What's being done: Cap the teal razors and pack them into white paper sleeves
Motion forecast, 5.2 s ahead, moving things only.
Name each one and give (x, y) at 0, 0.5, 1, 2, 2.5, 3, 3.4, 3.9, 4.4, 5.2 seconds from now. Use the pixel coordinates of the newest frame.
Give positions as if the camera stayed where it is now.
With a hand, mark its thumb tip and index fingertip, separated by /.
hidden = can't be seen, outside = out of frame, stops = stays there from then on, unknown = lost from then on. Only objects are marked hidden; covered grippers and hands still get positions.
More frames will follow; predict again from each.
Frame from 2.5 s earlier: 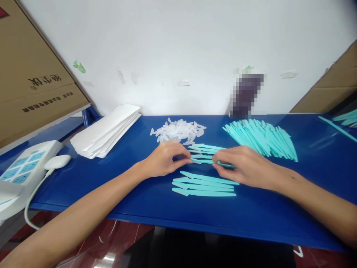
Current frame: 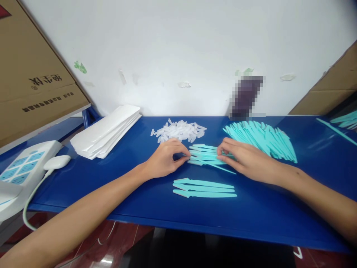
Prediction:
teal razor: (204, 183) (204, 183) (204, 183) (205, 145) (207, 148) (208, 150) (209, 152) (209, 152) hidden hidden
teal razor: (204, 188) (204, 188) (204, 188) (204, 188) (204, 188) (204, 188) (204, 188) (204, 188) (209, 191) (207, 144)
teal razor: (205, 194) (205, 194) (205, 194) (205, 194) (205, 194) (205, 194) (205, 194) (205, 194) (207, 195) (216, 139)
left hand: (189, 158)/(191, 159) (191, 153)/(189, 150) (181, 144)/(181, 144) (178, 146)/(179, 145) (185, 150)/(185, 146) (189, 154)/(190, 149) (182, 151)/(186, 141) (179, 151)/(186, 150) (184, 159)/(185, 160) (179, 146)/(178, 146)
right hand: (220, 156)/(222, 159) (220, 152)/(218, 153) (218, 155)/(217, 155) (222, 151)/(215, 147) (220, 151)/(214, 147) (217, 154)/(211, 151) (217, 154)/(214, 150) (211, 195)/(212, 187) (222, 192)/(219, 191) (224, 145)/(220, 144)

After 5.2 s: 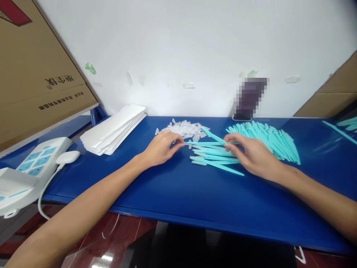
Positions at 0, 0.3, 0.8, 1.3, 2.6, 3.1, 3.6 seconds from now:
teal razor: (210, 144) (209, 141) (214, 147) (216, 147) hidden hidden hidden
teal razor: (219, 139) (220, 137) (225, 133) hidden (214, 142) hidden hidden
left hand: (183, 145)/(182, 145) (183, 142)/(183, 142) (196, 151)/(196, 150) (186, 148)/(196, 143) (192, 146)/(192, 149) (198, 152)/(199, 152) (166, 125)/(167, 119)

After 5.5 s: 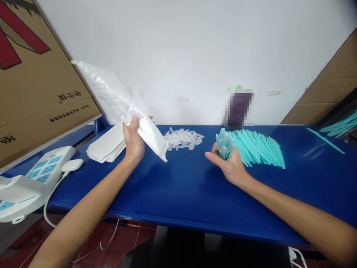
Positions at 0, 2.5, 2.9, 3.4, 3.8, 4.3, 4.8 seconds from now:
bunch of uncapped teal razors: hidden hidden hidden (233, 140) (204, 161) (199, 164) (197, 165)
right hand: (203, 152)/(219, 161) (320, 131)/(323, 141) (286, 136)/(285, 141) (226, 145)/(235, 151) (205, 164)/(211, 164) (203, 164)/(202, 155) (202, 165)/(201, 159)

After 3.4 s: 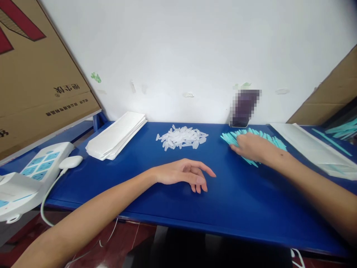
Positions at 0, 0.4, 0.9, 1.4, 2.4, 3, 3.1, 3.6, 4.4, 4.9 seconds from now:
bunch of uncapped teal razors: (239, 140) (209, 161) (205, 164) (201, 165) (202, 169) (201, 171) stops
left hand: (209, 182)/(218, 180) (184, 150)/(186, 152) (197, 176)/(207, 158) (191, 175)/(198, 160) (195, 176)/(195, 172) (186, 160)/(191, 160) (186, 160)/(191, 161) (183, 157)/(194, 156) stops
right hand: (231, 145)/(240, 150) (210, 163)/(216, 164) (208, 164)/(207, 155) (207, 164)/(206, 158) (208, 168)/(200, 164) (205, 173)/(201, 171) (204, 174)/(200, 172) (206, 168)/(203, 168) (207, 164)/(201, 159) (207, 164)/(207, 170)

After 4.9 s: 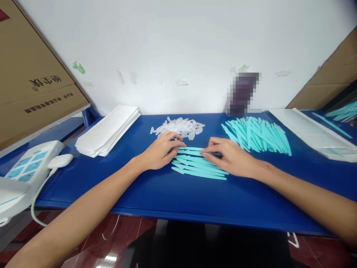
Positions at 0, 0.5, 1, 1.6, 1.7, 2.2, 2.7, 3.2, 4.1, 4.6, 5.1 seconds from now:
teal razor: hidden hidden (226, 138) (196, 145) (196, 145) (196, 145) (199, 145) (205, 136) (199, 139) (199, 137) (196, 141)
left hand: (178, 148)/(187, 148) (185, 156)/(192, 149) (177, 145)/(186, 143) (169, 139)/(180, 140) (171, 140)/(181, 141) (170, 142)/(178, 139) (174, 145)/(178, 145) (175, 145)/(179, 145) (176, 142)/(175, 143) (178, 142)/(178, 144) (180, 141)/(180, 141)
right hand: (203, 154)/(204, 161) (229, 132)/(232, 135) (229, 142)/(232, 144) (208, 141)/(208, 144) (208, 143)/(208, 145) (206, 141)/(207, 141) (209, 146)/(215, 152) (214, 142)/(217, 146) (212, 136)/(217, 141) (214, 134)/(216, 138) (209, 141)/(209, 145)

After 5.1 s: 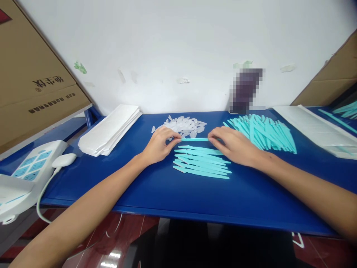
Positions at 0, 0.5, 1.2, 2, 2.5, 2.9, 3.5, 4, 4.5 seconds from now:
teal razor: (200, 148) (200, 148) (200, 148) (200, 141) (202, 131) (200, 134) (201, 133) (198, 140) (199, 148)
left hand: (181, 140)/(182, 140) (177, 139)/(179, 141) (183, 143)/(183, 144) (172, 139)/(178, 136) (169, 131)/(177, 124) (171, 126)/(174, 127) (174, 127)/(176, 126) (177, 137)/(181, 137) (167, 138)/(170, 135)
right hand: (210, 139)/(211, 143) (211, 143)/(210, 146) (209, 144)/(210, 144) (211, 140)/(214, 143) (216, 133)/(214, 133) (212, 135)/(208, 137) (214, 134)/(210, 136) (210, 139)/(208, 142) (206, 156)/(209, 154)

